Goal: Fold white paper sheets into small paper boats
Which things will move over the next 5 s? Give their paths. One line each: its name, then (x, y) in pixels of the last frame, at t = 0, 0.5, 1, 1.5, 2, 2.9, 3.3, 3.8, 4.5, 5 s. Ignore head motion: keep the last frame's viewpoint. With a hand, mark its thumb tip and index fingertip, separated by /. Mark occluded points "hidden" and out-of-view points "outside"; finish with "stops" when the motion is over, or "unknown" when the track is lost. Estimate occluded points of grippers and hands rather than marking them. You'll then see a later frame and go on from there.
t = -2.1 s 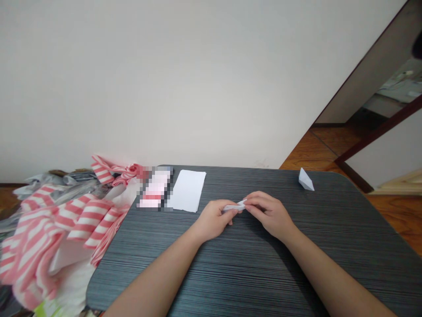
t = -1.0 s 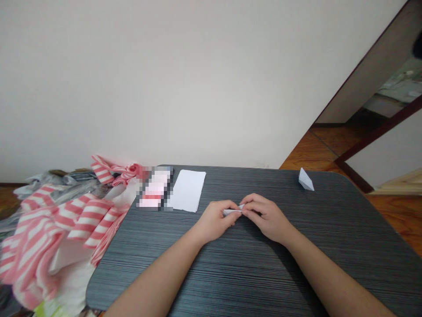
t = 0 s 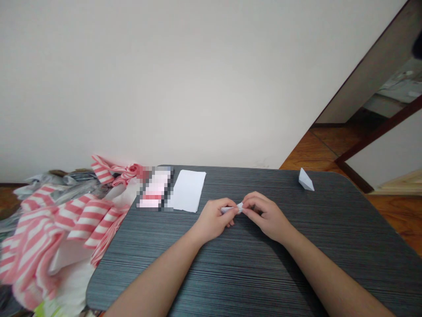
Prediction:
folded white paper: (235, 209) (235, 209) (236, 210) (236, 211) (236, 212) (235, 216) stops
right hand: (246, 210)/(244, 212) (247, 210)/(245, 211) (245, 212)/(243, 216) (245, 214)/(245, 219) (245, 213)/(245, 218) (247, 213)/(240, 216) (246, 214)/(241, 218) (247, 217)/(239, 222) (245, 215)/(247, 224) (245, 216)/(245, 223)

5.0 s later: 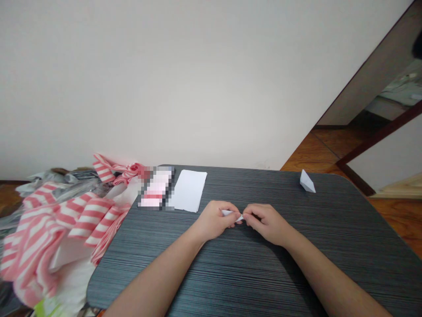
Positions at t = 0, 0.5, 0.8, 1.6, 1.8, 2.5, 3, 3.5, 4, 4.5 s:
left hand: (240, 215)/(242, 221) (239, 215)/(243, 221) (241, 215)/(243, 220) (239, 210)/(241, 218) (236, 204)/(239, 208) (238, 208)/(240, 210) (238, 209)/(240, 216) (234, 202)/(241, 216) (237, 207)/(241, 214) (238, 210)/(236, 213)
right hand: (245, 217)/(245, 224) (245, 216)/(247, 224) (245, 217)/(247, 224) (247, 216)/(249, 223) (248, 215)/(251, 223) (250, 212)/(253, 221) (249, 213)/(253, 222) (250, 213)/(253, 223) (252, 209)/(254, 217) (250, 210)/(251, 218)

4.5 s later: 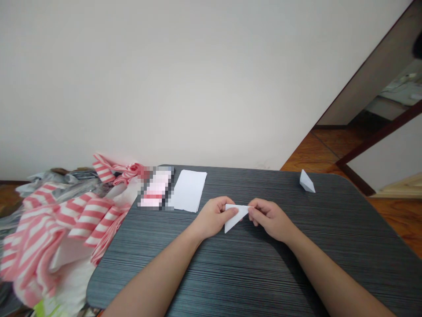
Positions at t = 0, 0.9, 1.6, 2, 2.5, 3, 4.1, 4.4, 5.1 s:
folded white paper: (237, 215) (241, 212) (241, 212) (242, 212) (242, 209) (240, 204) (238, 206) (239, 207) (242, 216)
left hand: (238, 210)/(236, 213) (245, 221)/(246, 208) (246, 222)/(248, 209) (243, 216)/(243, 201) (237, 207)/(240, 195) (233, 201)/(237, 197) (240, 211)/(237, 202) (241, 212)/(239, 202) (244, 220)/(241, 222)
right hand: (250, 210)/(251, 217) (251, 203)/(250, 211) (244, 217)/(242, 213) (245, 216)/(239, 206) (251, 206)/(241, 200) (253, 208)/(242, 199) (248, 208)/(252, 220) (249, 208)/(252, 221) (246, 211)/(247, 220)

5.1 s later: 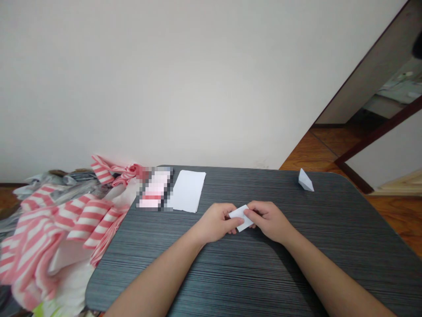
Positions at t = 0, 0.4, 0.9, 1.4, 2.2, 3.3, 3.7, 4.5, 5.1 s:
left hand: (243, 221)/(241, 223) (242, 220)/(240, 227) (245, 224)/(240, 228) (241, 216)/(239, 220) (240, 212)/(237, 216) (238, 207)/(238, 221) (240, 215)/(238, 218) (239, 210)/(240, 220) (238, 209)/(238, 221)
right hand: (245, 212)/(247, 220) (246, 211)/(244, 218) (248, 209)/(247, 218) (246, 211)/(251, 224) (247, 211)/(254, 224) (247, 211)/(255, 223) (247, 211)/(255, 223) (244, 220)/(255, 230) (244, 221)/(255, 231)

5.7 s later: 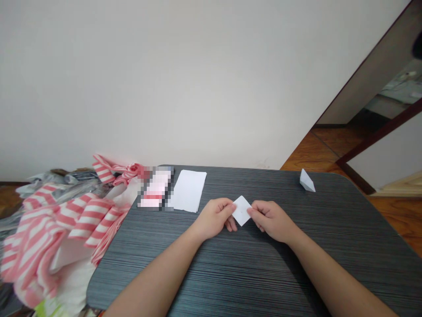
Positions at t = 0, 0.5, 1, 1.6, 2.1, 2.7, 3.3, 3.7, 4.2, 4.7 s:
right hand: (248, 211)/(257, 224) (246, 214)/(255, 226) (245, 219)/(242, 212) (248, 211)/(245, 216) (250, 208)/(248, 212) (249, 209)/(246, 208) (248, 208)/(247, 214) (247, 214)/(243, 210) (247, 212)/(245, 217) (248, 213)/(242, 208)

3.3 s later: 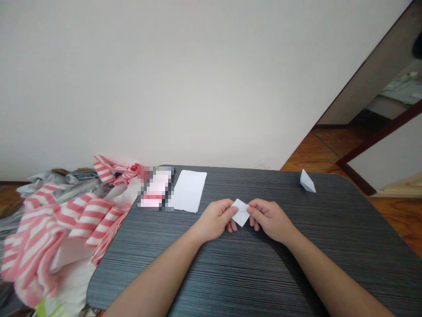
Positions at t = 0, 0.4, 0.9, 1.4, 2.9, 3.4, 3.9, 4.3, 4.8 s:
right hand: (248, 209)/(247, 215) (247, 214)/(243, 211) (247, 213)/(245, 218) (249, 214)/(242, 209) (247, 212)/(248, 222) (246, 214)/(249, 224) (246, 213)/(249, 223) (247, 211)/(251, 221) (248, 208)/(253, 218)

